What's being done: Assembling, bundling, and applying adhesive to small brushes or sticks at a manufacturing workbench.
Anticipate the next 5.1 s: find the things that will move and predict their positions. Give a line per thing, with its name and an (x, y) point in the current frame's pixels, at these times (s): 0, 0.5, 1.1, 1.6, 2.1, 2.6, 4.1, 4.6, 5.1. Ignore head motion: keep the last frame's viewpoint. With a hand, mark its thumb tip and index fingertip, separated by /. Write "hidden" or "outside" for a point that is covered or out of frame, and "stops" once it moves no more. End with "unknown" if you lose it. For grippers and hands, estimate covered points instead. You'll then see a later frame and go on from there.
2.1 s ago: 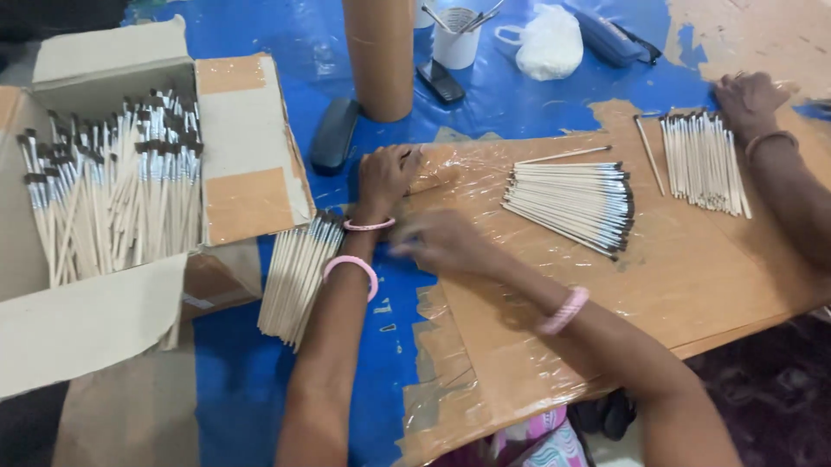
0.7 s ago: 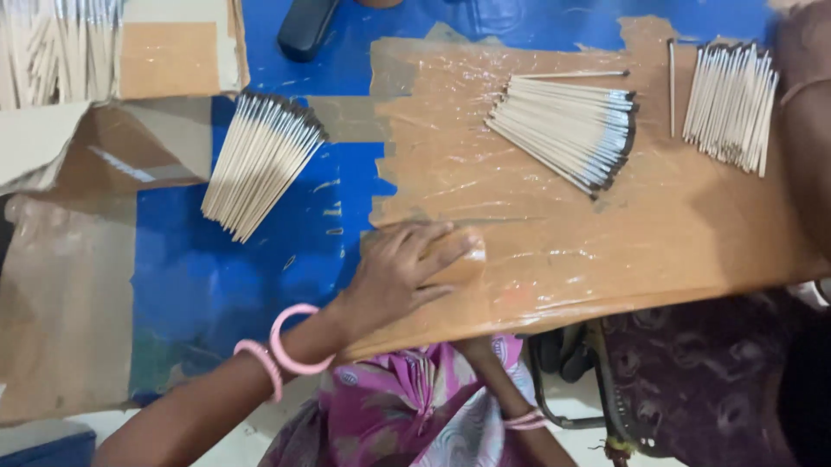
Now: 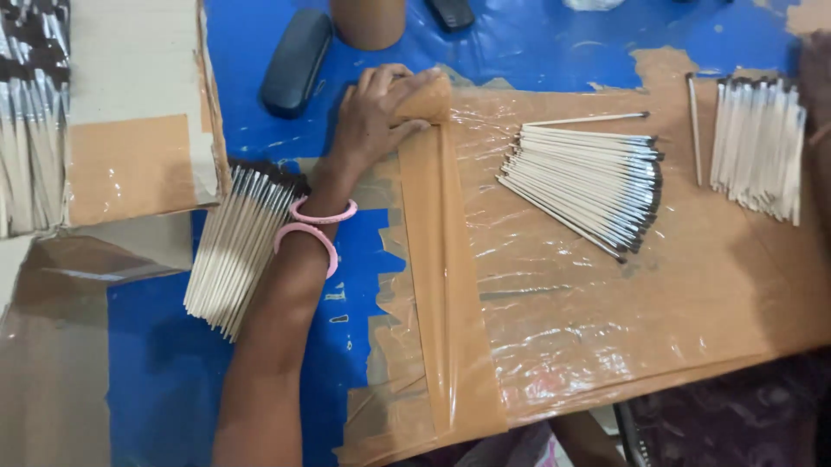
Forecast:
roll of brown packing tape: (421, 100) (416, 105) (407, 109) (414, 110) (415, 113) (415, 110) (407, 103) (394, 94) (400, 105)
bundle of wooden paintbrushes: (584, 184) (584, 184) (557, 194) (577, 191) (571, 206) (463, 273) (423, 140) (601, 455) (614, 392)
left hand: (426, 130)/(434, 73) (423, 136)/(427, 75) (414, 135)/(417, 77) (418, 137)/(423, 79) (417, 139)/(420, 81) (412, 134)/(409, 74) (407, 122)/(404, 78) (397, 121)/(390, 64) (396, 132)/(393, 77)
right hand: (436, 392)/(428, 374) outside/(446, 451) (543, 155)/(563, 108) (511, 177)/(530, 155) (507, 182)/(525, 166) (448, 241)/(470, 229) (416, 93)/(430, 92) outside/(541, 460) (522, 373)/(539, 377)

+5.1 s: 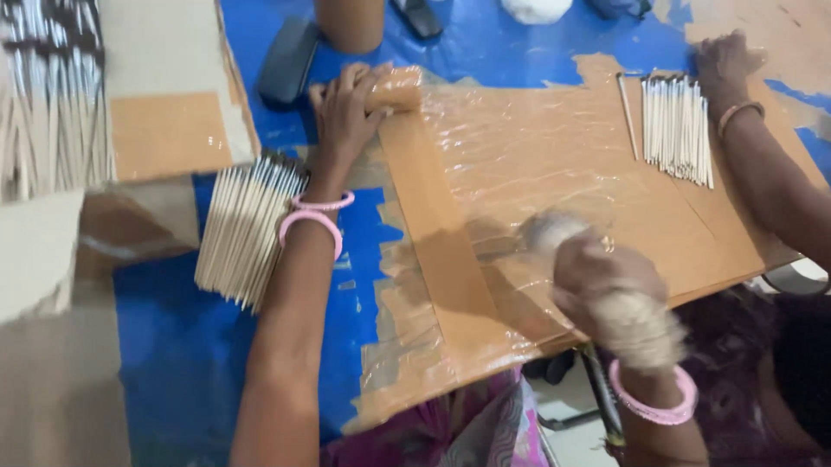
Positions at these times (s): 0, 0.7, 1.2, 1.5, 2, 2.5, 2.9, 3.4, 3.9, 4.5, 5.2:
roll of brown packing tape: (393, 91) (394, 83) (398, 82) (397, 90) (388, 85) (392, 81) (405, 68) (396, 92) (397, 85) (385, 78) (393, 93)
bundle of wooden paintbrushes: (604, 288) (497, 194) (480, 254) (560, 360) (409, 88) (571, 326) (465, 314) (457, 309) (448, 344) (515, 289) (421, 164)
left hand: (389, 116)/(388, 65) (391, 113)/(385, 63) (390, 110)/(386, 60) (391, 112)/(386, 65) (383, 106)/(377, 71) (383, 108)/(379, 62) (395, 98)/(396, 49) (388, 111)/(387, 63) (389, 106)/(388, 58) (379, 105)/(373, 59) (383, 109)/(378, 64)
right hand: (531, 285)/(545, 284) (485, 173)/(490, 180) (483, 198)/(480, 206) (541, 380)/(546, 379) (379, 61)/(393, 50) (519, 345)/(524, 339) (460, 286)/(448, 271) (433, 302)/(426, 296) (450, 373)/(429, 347) (531, 294)/(533, 265) (411, 118)/(426, 101)

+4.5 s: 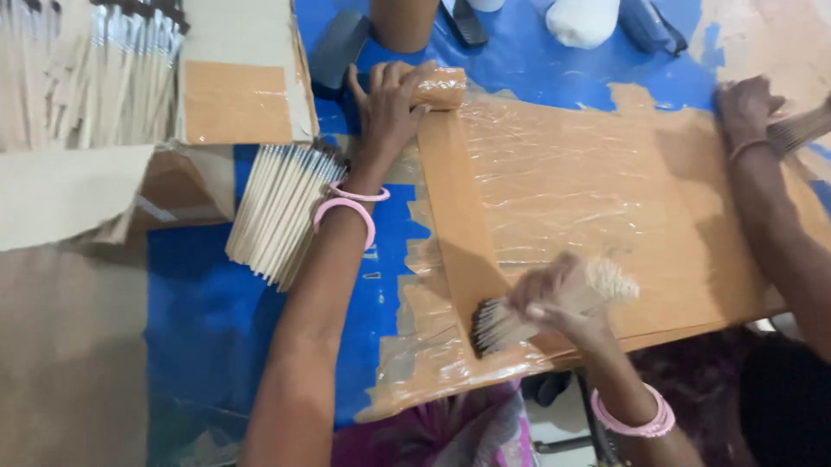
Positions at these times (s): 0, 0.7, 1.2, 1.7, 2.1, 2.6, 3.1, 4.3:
bundle of wooden paintbrushes: (552, 305) (471, 174) (533, 359) (513, 204) (478, 230) (592, 234) (583, 280) (473, 179)
right hand: (568, 312)/(571, 284) (469, 130)/(485, 115) (531, 355)/(530, 350) (511, 181)/(523, 175) (491, 191)/(481, 186) (568, 238)/(578, 234) (571, 270)/(570, 260) (476, 158)/(487, 143)

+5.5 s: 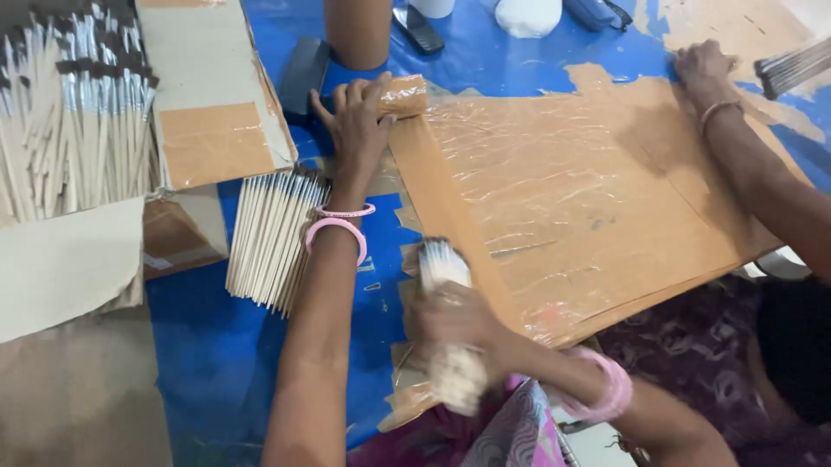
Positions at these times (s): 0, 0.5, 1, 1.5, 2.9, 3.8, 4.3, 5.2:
bundle of wooden paintbrushes: (451, 324) (428, 318) (576, 237) (549, 322) (436, 165) (504, 261) (432, 189) (600, 292)
right hand: (453, 331)/(441, 308) (417, 338)/(404, 317) (539, 240)/(554, 236) (531, 332)/(549, 323) (422, 141)/(431, 124) (494, 251)/(508, 234) (420, 172)/(421, 160) (544, 297)/(556, 290)

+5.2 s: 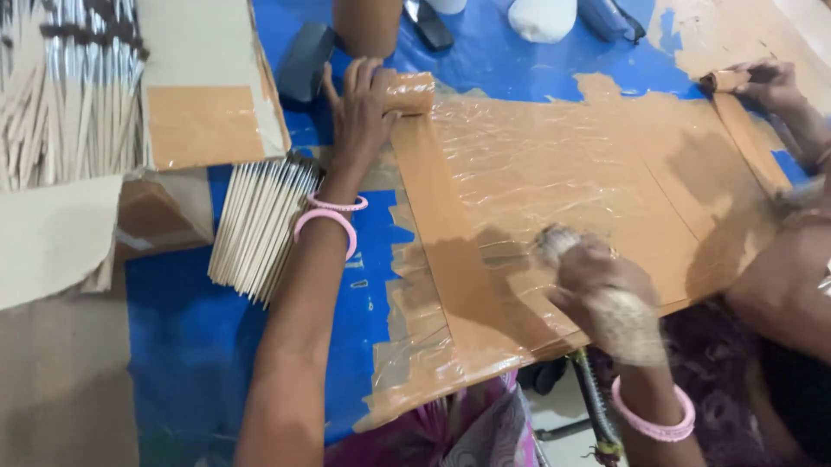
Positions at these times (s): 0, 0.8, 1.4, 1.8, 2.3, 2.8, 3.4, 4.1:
roll of brown packing tape: (406, 93) (399, 100) (411, 92) (413, 113) (432, 109) stops
bundle of wooden paintbrushes: (600, 296) (428, 118) (548, 319) (545, 173) (531, 174) (548, 160) stops
bundle of wooden paintbrushes: (260, 227) (260, 227) (260, 227) (260, 227) (260, 227) (293, 205) (264, 167) (361, 167)
left hand: (397, 116)/(390, 72) (399, 115)/(399, 83) (403, 117)/(403, 69) (416, 131)/(412, 76) (396, 130)/(395, 120) (321, 157)/(234, 127) (282, 187)/(266, 142) (393, 192)/(387, 185)
right hand: (544, 297)/(557, 291) (416, 65)/(436, 65) (534, 327)/(540, 313) (486, 169)/(499, 139) (472, 179)/(481, 132) (481, 173)/(479, 152) (487, 169)/(484, 152) (487, 178)/(484, 154)

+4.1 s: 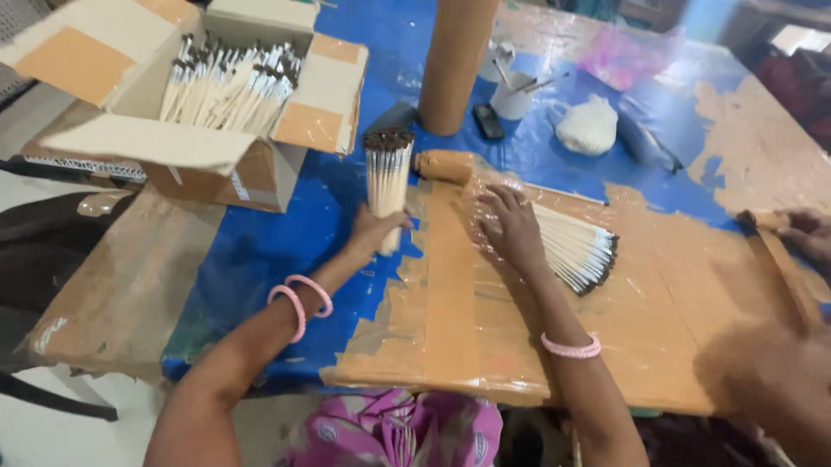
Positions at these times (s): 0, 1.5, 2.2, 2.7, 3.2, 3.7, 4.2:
roll of brown packing tape: (444, 166) (436, 149) (430, 161) (438, 154) stops
bundle of wooden paintbrushes: (387, 191) (483, 344) (415, 157) (491, 386) (421, 187) (454, 393) (431, 201)
left hand: (409, 219)/(408, 214) (434, 169)/(442, 136) (445, 172)/(442, 150) (434, 172)/(441, 139) stops
right hand: (481, 222)/(480, 201) (499, 316)/(495, 299) (423, 143)/(430, 144) (464, 376)/(471, 365) (432, 154)/(440, 155) (447, 378)/(450, 373) (440, 187)/(446, 185)

